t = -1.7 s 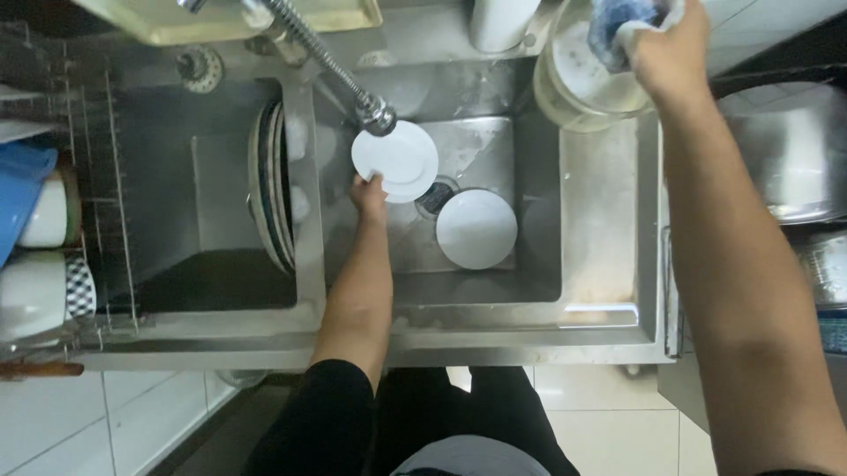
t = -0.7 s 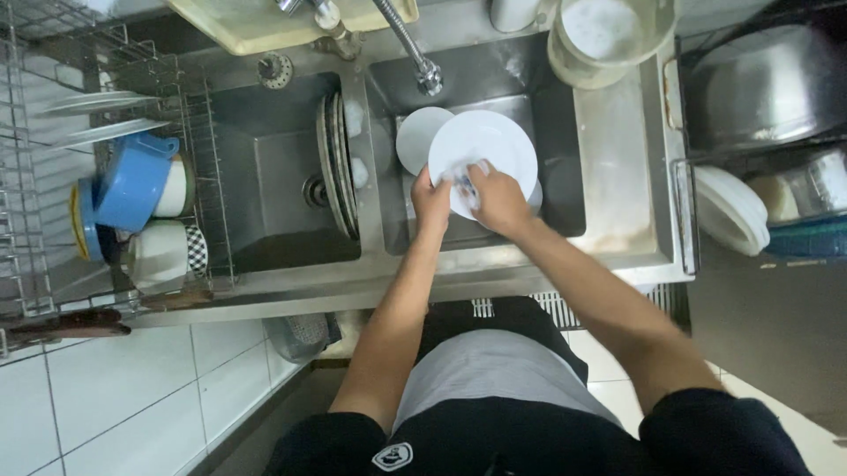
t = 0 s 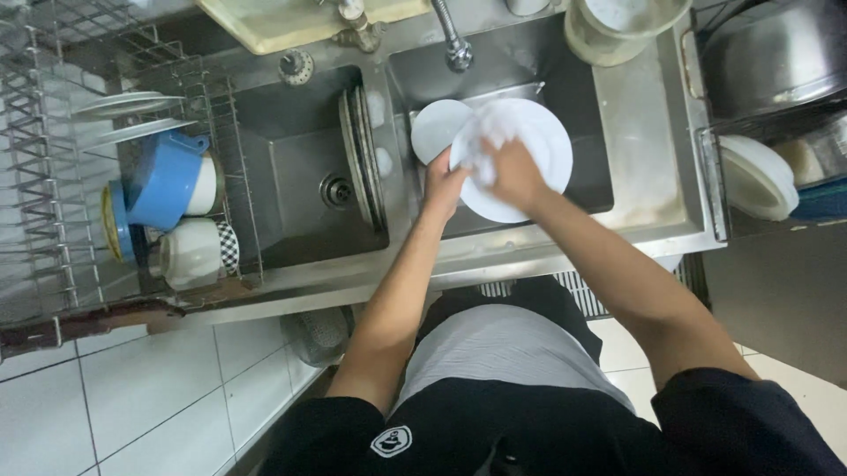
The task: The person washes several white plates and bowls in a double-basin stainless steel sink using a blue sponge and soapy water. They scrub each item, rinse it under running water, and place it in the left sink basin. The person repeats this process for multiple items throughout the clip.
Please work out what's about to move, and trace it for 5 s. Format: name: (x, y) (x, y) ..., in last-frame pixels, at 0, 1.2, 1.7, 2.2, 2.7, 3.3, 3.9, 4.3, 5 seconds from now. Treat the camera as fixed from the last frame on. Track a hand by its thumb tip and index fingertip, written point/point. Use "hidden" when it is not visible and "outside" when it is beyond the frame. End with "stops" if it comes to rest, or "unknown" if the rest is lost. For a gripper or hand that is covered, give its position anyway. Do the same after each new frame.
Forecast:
blue soapy sponge: (487, 148) (523, 111) (528, 141) (498, 122) (588, 134) (565, 170) (577, 108) (534, 104) (600, 108)
small white plate: (512, 159) (548, 150) (515, 138) (530, 150) (519, 147) (539, 162) (536, 150) (535, 161) (513, 141)
left hand: (473, 168)/(470, 143) (526, 179)/(515, 156) (498, 167)/(474, 152) (498, 177)/(487, 157) (499, 169)/(481, 152) (493, 150)/(503, 146) (510, 166)/(494, 139) (518, 175)/(499, 151) (500, 167)/(484, 143)
right hand: (480, 183)/(480, 138) (521, 167)/(512, 119) (531, 174)/(517, 133) (495, 165)/(478, 125) (554, 129)/(570, 95) (552, 182)/(551, 182) (574, 125)/(567, 92) (524, 121)/(523, 104) (592, 122)/(597, 91)

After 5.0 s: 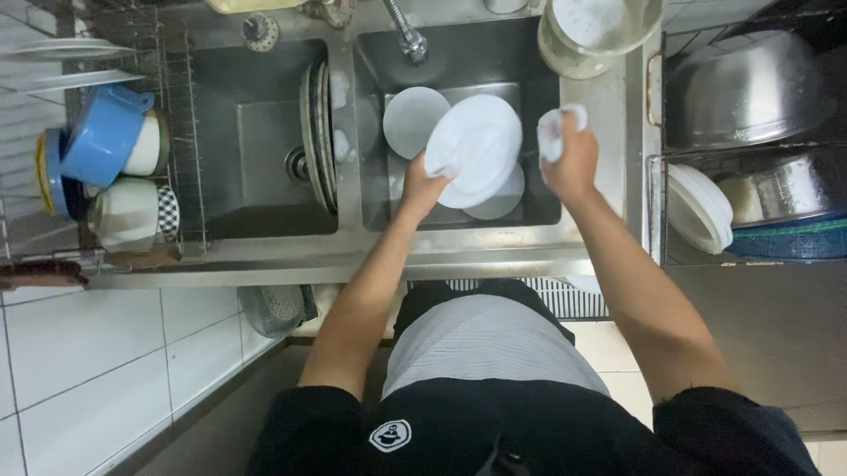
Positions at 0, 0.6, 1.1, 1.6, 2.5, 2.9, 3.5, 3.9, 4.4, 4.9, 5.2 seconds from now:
blue soapy sponge: (557, 132) (591, 123) (598, 132) (604, 96) (598, 65) (590, 59) (578, 70) (572, 76) (550, 73) (521, 77) (521, 86)
small white plate: (474, 151) (476, 177) (471, 187) (473, 180) (471, 183) (468, 189) (475, 184) (475, 187) (483, 179) stops
left hand: (457, 175)/(445, 148) (460, 201)/(479, 192) (463, 207)/(471, 202) (458, 200)/(465, 194) (456, 200)/(469, 188) (454, 207)/(466, 195) (458, 203)/(471, 194) (460, 207)/(472, 206) (475, 199)/(485, 186) (409, 167)/(407, 175) (402, 168)/(398, 177)
right hand: (548, 145)/(556, 114) (584, 110)/(586, 105) (592, 114)/(595, 115) (601, 75)/(602, 73) (606, 40)/(602, 37) (599, 34)/(596, 32) (587, 43)/(584, 42) (578, 49)/(576, 47) (557, 49)/(556, 46) (519, 55)/(523, 54) (521, 62)/(522, 61)

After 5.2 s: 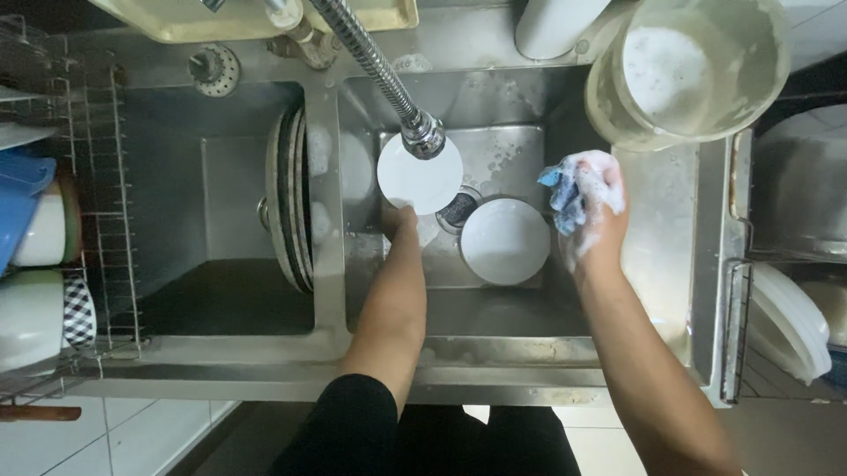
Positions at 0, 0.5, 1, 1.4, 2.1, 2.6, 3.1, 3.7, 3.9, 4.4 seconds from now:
blue soapy sponge: (574, 189) (576, 191) (583, 205) (578, 213) (792, 68) (624, 70) (635, 84) (668, 56) (558, 175) (507, 198)
small white plate: (420, 173) (424, 170) (424, 172) (427, 174) (462, 183) (515, 207) (541, 249) (546, 281) (535, 273) (501, 307)
left hand: (408, 207)/(403, 215) (413, 193)/(403, 200) (413, 196)/(400, 198) (417, 193)/(406, 191) (429, 178)/(415, 171) (439, 201)/(418, 184) (452, 227)/(428, 205) (452, 236)/(443, 219) (457, 222)/(438, 202) (443, 240)/(430, 212)
right hand: (577, 158)/(579, 156) (574, 166)/(579, 162) (586, 179)/(588, 174) (586, 182)/(584, 181) (782, 54)/(821, 22) (646, 90)/(628, 56) (660, 72)/(638, 37) (660, 75)/(675, 23) (559, 210)/(561, 138) (499, 214)/(512, 183)

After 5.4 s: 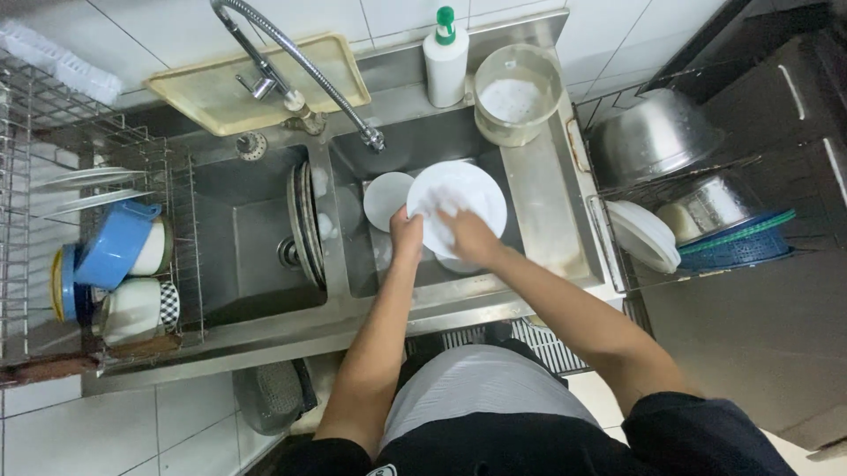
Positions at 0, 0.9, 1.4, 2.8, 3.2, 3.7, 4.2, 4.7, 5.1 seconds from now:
blue soapy sponge: (446, 216) (435, 232) (434, 224) (497, 196) (494, 196) (432, 238) (419, 238) (467, 205) (455, 222)
small white plate: (457, 209) (454, 215) (456, 227) (456, 228) (450, 226) (426, 217) (418, 219) (429, 222) (422, 226)
left hand: (423, 218)/(416, 202) (422, 222)/(412, 207) (423, 234)/(413, 218) (424, 241)/(413, 220) (418, 230)/(411, 222) (388, 215)/(391, 213) (378, 218)/(384, 217) (396, 217)/(397, 221) (394, 212)/(394, 208)
right hand: (448, 246)/(433, 206) (452, 240)/(444, 218) (443, 253)/(426, 214) (483, 208)/(494, 167) (468, 207)/(493, 179) (441, 275)/(413, 234) (421, 260)/(415, 237) (458, 222)/(457, 198) (448, 254)/(444, 219)

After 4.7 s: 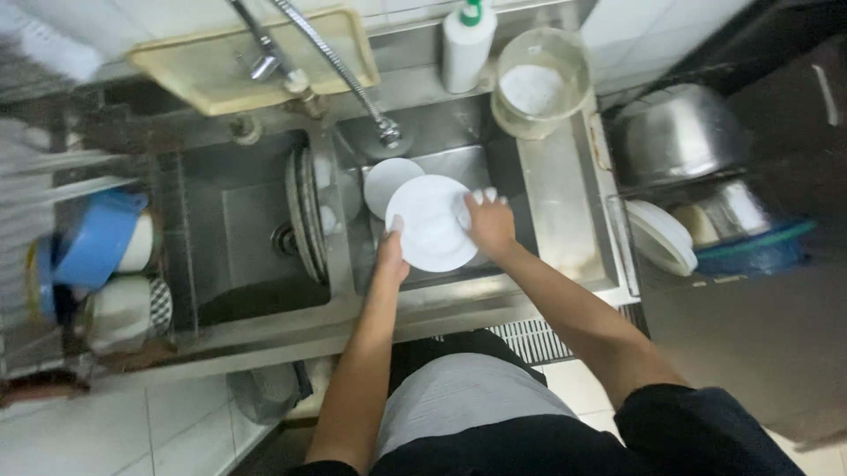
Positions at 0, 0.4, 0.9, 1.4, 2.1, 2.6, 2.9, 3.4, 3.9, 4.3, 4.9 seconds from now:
blue soapy sponge: (474, 208) (463, 225) (460, 227) (458, 226) (441, 248) (446, 250) (432, 222) (483, 199) (495, 208) stops
small white plate: (433, 222) (418, 226) (400, 228) (397, 213) (391, 241) (407, 234) (411, 235) (416, 207) (434, 208) (444, 219) (448, 222)
left hand: (400, 217)/(400, 219) (398, 213)/(397, 207) (388, 209)/(390, 210) (382, 202)/(387, 201) (394, 215)/(405, 219) (402, 237)/(410, 218) (410, 245)/(413, 223) (417, 237)/(423, 220) (454, 238)/(451, 230) (454, 251)/(451, 240) (443, 259)/(457, 248)
right hand: (465, 225)/(464, 199) (454, 259)/(451, 222) (447, 252)/(443, 219) (436, 253)/(448, 221) (444, 278)/(426, 250) (438, 266)/(435, 249) (429, 232)/(422, 214) (481, 194)/(483, 185) (492, 197)/(494, 187) stops

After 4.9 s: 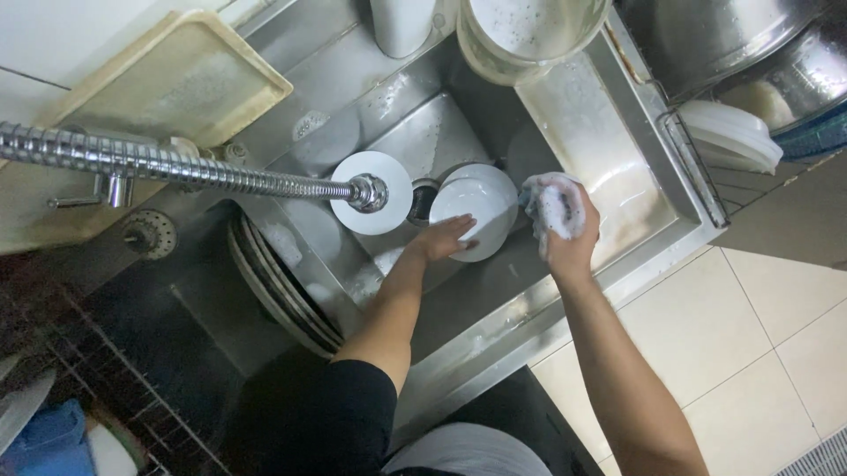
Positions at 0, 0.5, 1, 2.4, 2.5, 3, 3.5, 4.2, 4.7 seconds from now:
blue soapy sponge: (552, 206) (548, 206) (539, 205) (524, 198) (523, 200) (525, 210) (614, 78) outside outside
small white plate: (470, 218) (476, 215) (481, 207) stops
small white plate: (371, 193) (371, 193) (371, 193) (375, 189) (375, 191) (383, 183) (392, 185) (429, 184) (432, 183)
left hand: (465, 245)/(474, 224) (473, 237)/(481, 216) (464, 248)/(486, 225) (399, 210)/(392, 222) (397, 208)/(390, 221) (400, 203)/(391, 210) (399, 194)/(390, 193) (407, 214)/(394, 190) (411, 212)/(397, 186)
right hand: (543, 194)/(543, 180) (535, 195)/(537, 181) (527, 190)/(527, 177) (511, 185)/(511, 174) (509, 186)/(511, 177) (508, 194)/(510, 183) (590, 49)/(607, 34) outside outside

